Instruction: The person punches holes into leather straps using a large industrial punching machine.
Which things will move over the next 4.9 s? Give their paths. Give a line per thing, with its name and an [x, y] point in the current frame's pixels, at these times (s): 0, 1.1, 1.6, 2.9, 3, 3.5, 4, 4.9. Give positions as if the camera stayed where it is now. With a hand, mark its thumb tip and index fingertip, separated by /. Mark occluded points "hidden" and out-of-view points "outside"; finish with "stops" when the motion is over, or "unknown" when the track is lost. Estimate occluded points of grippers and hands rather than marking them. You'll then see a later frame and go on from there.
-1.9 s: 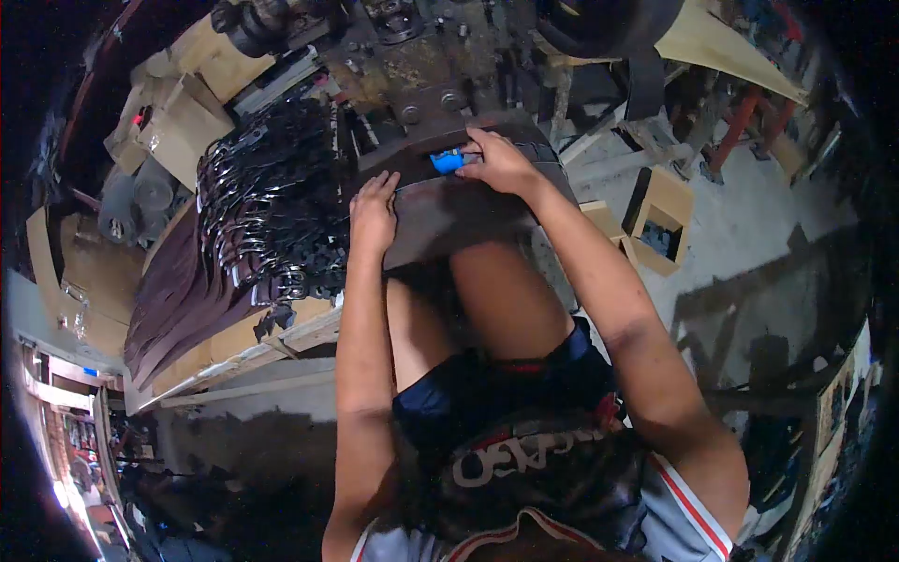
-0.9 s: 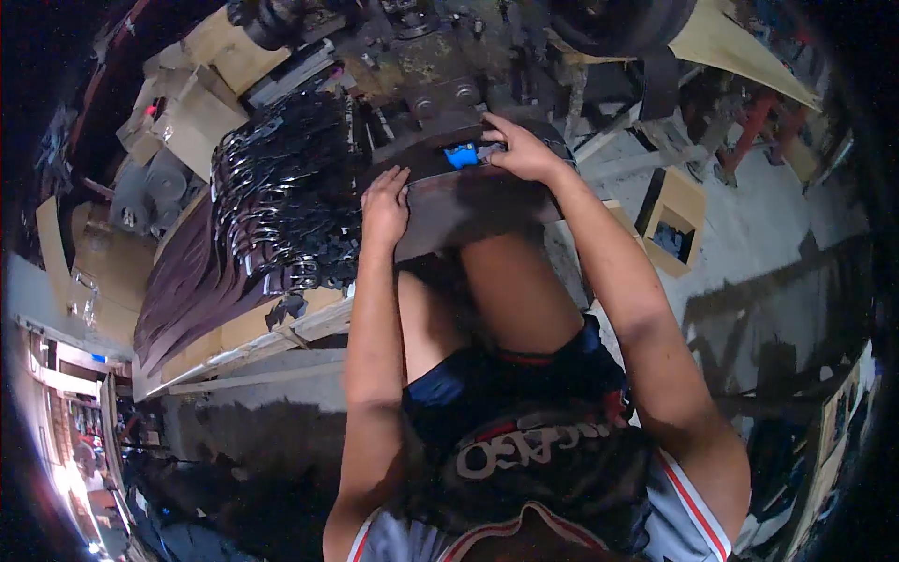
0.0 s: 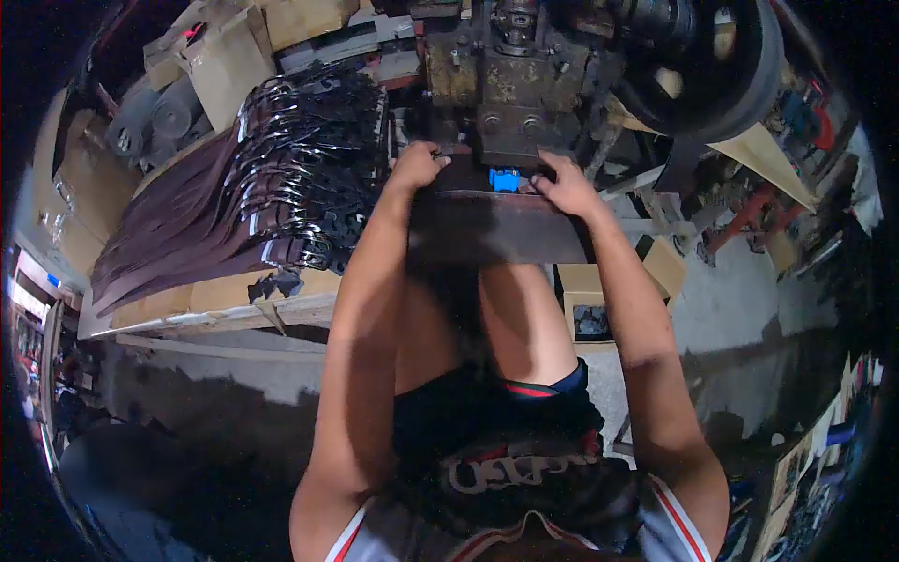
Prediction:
blue cutting die: [504, 180] [507, 177] [507, 177] [553, 157] [552, 158] [516, 177] stops
left hand: [446, 161]/[436, 152] [427, 155]/[409, 148] [420, 164]/[396, 162] [416, 160]/[404, 153] [430, 155]/[419, 149] [439, 159]/[425, 150] stops
right hand: [537, 179]/[536, 148] [564, 176]/[569, 162] [487, 324]/[483, 315] [550, 170]/[559, 151] [551, 172]/[558, 148] [522, 192]/[533, 152] stops

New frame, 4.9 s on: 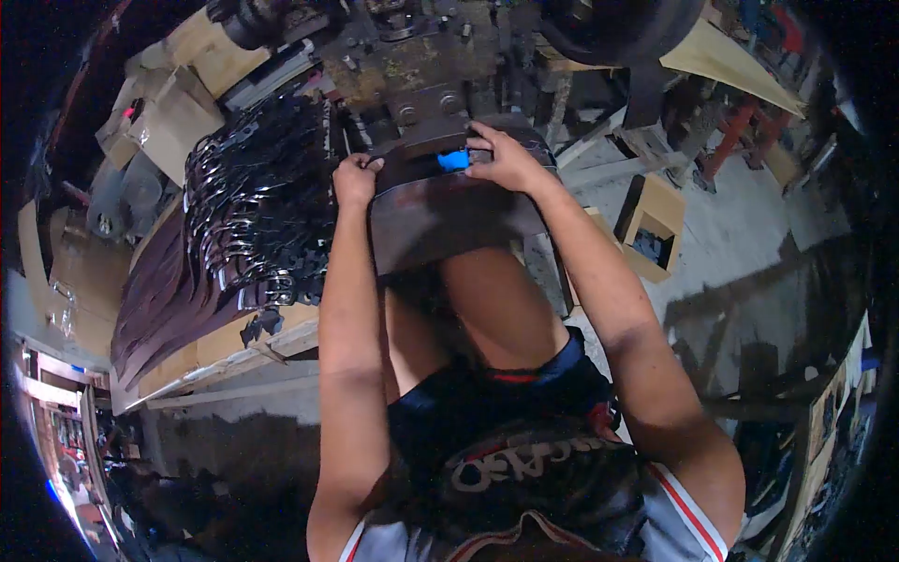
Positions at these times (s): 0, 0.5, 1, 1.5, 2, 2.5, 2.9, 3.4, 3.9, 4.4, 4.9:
blue cutting die: [452, 160] [454, 159] [454, 159] [454, 159] [454, 161] [520, 130] [485, 207] [476, 211] stops
dark leather strip: [416, 166] [421, 163] [422, 161] [421, 162] [424, 162] [423, 163] [429, 164] [428, 167] [427, 166] [398, 163] [405, 165]
left hand: [380, 163]/[366, 162] [379, 161]/[363, 157] [378, 163]/[365, 157] [378, 162]/[365, 159] [378, 160]/[363, 153] [376, 162]/[363, 154] [415, 164]/[400, 141] [421, 171]/[419, 164] [422, 172]/[421, 164] [446, 191]/[452, 181] [447, 204]/[448, 181]
right hand: [473, 172]/[472, 123] [485, 157]/[480, 121] [521, 127]/[521, 104] [525, 121]/[531, 103] [467, 159]/[469, 121] [519, 139]/[528, 129] [493, 227]/[496, 186] [453, 172]/[440, 150] [452, 163]/[449, 149] [452, 159]/[451, 143] [453, 154]/[450, 138]

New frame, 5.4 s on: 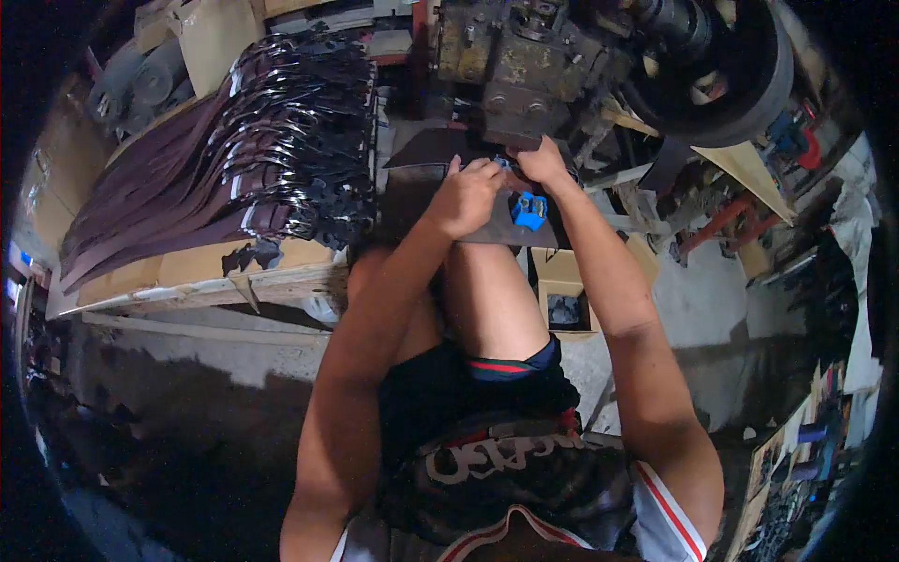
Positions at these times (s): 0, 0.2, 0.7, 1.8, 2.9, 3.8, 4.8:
small dark leather cutout: hidden [556, 137] [567, 177] [527, 225] [515, 253] [506, 252] [524, 288]
left hand: [492, 192]/[501, 175] [488, 194]/[499, 175] [494, 178]/[498, 163] [517, 223]/[520, 212] [517, 247]/[523, 236] [504, 251]/[508, 246] [525, 268]/[531, 270]
right hand: [515, 149]/[518, 143] [549, 135]/[554, 140] [563, 182]/[563, 179] [547, 221]/[543, 218] [531, 254]/[525, 258] [582, 229]/[579, 229] [572, 247]/[570, 244]

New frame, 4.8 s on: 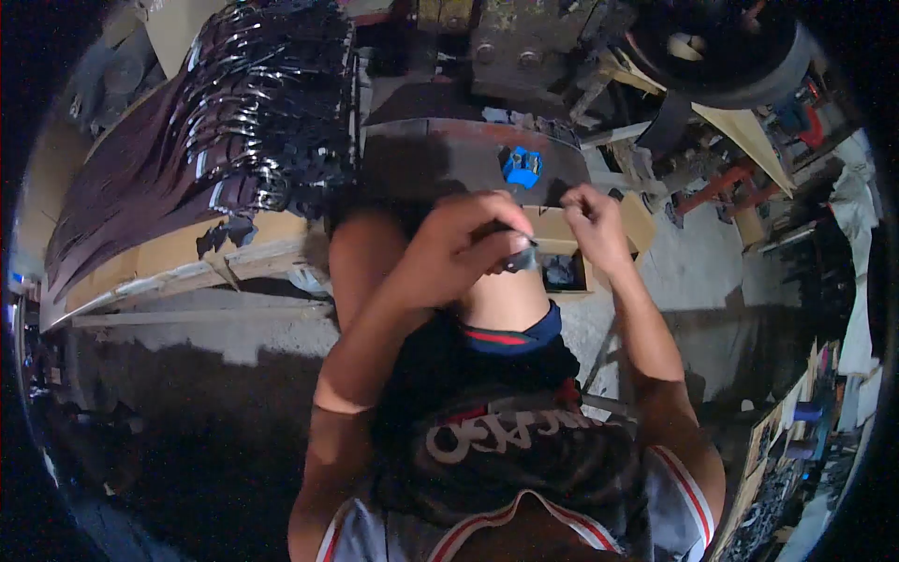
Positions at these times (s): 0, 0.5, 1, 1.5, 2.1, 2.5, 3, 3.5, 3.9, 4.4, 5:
small dark leather cutout: [520, 256] [529, 239] [531, 243] [532, 235] [550, 249] [556, 251] [557, 238] [562, 250] [549, 231] [538, 222] [521, 219]
left hand: [520, 233]/[527, 235] [527, 225]/[530, 224] [538, 241]/[535, 233] [527, 221]/[531, 215] [554, 239]/[554, 231] [563, 242]/[561, 232] [563, 233]/[559, 227] [567, 244]/[565, 239] [550, 225]/[548, 218] [538, 208]/[530, 198] [516, 203]/[514, 199]
right hand: [570, 207]/[567, 204] [554, 238]/[550, 238] [550, 244]/[545, 246] [553, 277]/[547, 274] [568, 262]/[562, 257] [571, 262]/[571, 261] [568, 272]/[565, 264] [578, 262]/[573, 261] [558, 262]/[563, 271] [536, 299]/[535, 262] [562, 291]/[573, 247]

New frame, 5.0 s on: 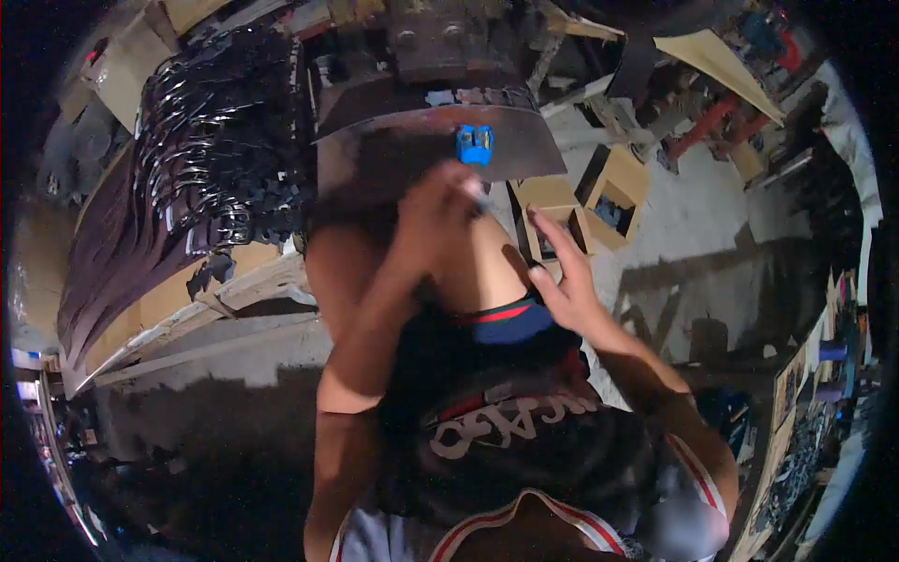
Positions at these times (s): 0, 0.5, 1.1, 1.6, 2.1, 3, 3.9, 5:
blue cutting die: [473, 145] [473, 145] [484, 146] [495, 170] [677, 217] [639, 189] [529, 118] [435, 97]
small dark leather cutout: [478, 200] [473, 182] [468, 158] [481, 178] [606, 219] hidden hidden hidden
left hand: [468, 184]/[467, 181] [471, 185]/[463, 170] [444, 181]/[431, 139] [468, 193]/[460, 168] [602, 215]/[599, 204] [345, 125]/[332, 116] [356, 100]/[336, 93] [355, 106]/[344, 98]
right hand: [534, 266]/[537, 218] [599, 215]/[604, 210] [491, 143]/[476, 129] [509, 162]/[487, 158] [692, 220]/[676, 214] [651, 189]/[640, 185] [530, 126]/[538, 101] [447, 107]/[459, 58]

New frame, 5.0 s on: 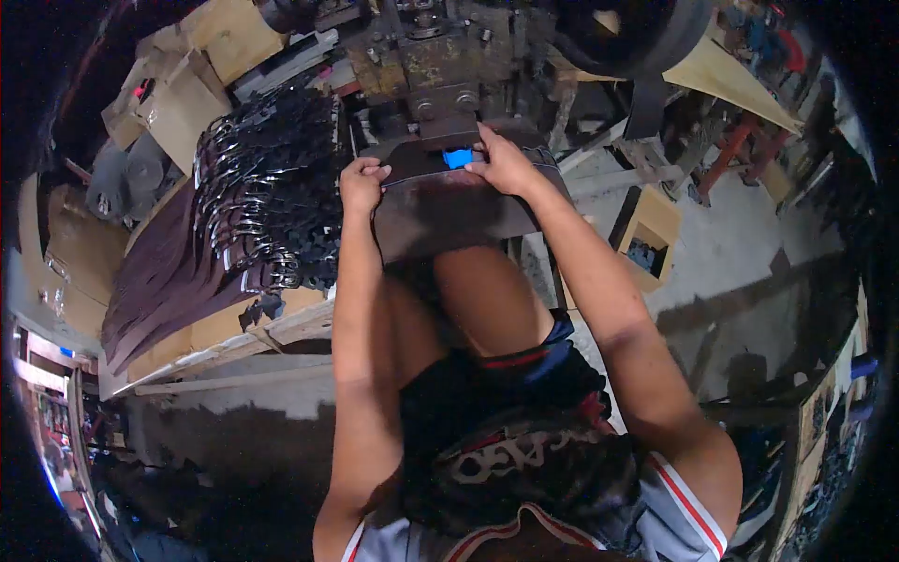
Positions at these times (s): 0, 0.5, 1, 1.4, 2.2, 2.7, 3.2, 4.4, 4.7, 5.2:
blue cutting die: [458, 159] [456, 158] [455, 158] [456, 157] [457, 158] [457, 158] [457, 158] [512, 127] [464, 155] [456, 159]
left hand: [389, 169]/[379, 161] [389, 169]/[380, 163] [389, 168]/[379, 162] [388, 169]/[380, 163] [388, 169]/[379, 163] [386, 169]/[377, 164] [386, 169]/[378, 164] [404, 168]/[396, 160] stops
right hand: [468, 168]/[476, 121] [469, 168]/[480, 124] [468, 169]/[481, 123] [469, 168]/[481, 122] [476, 158]/[484, 118] [517, 142]/[520, 121] [463, 317]/[455, 300] [506, 141]/[516, 117] [465, 167]/[467, 137] [466, 170]/[473, 124]

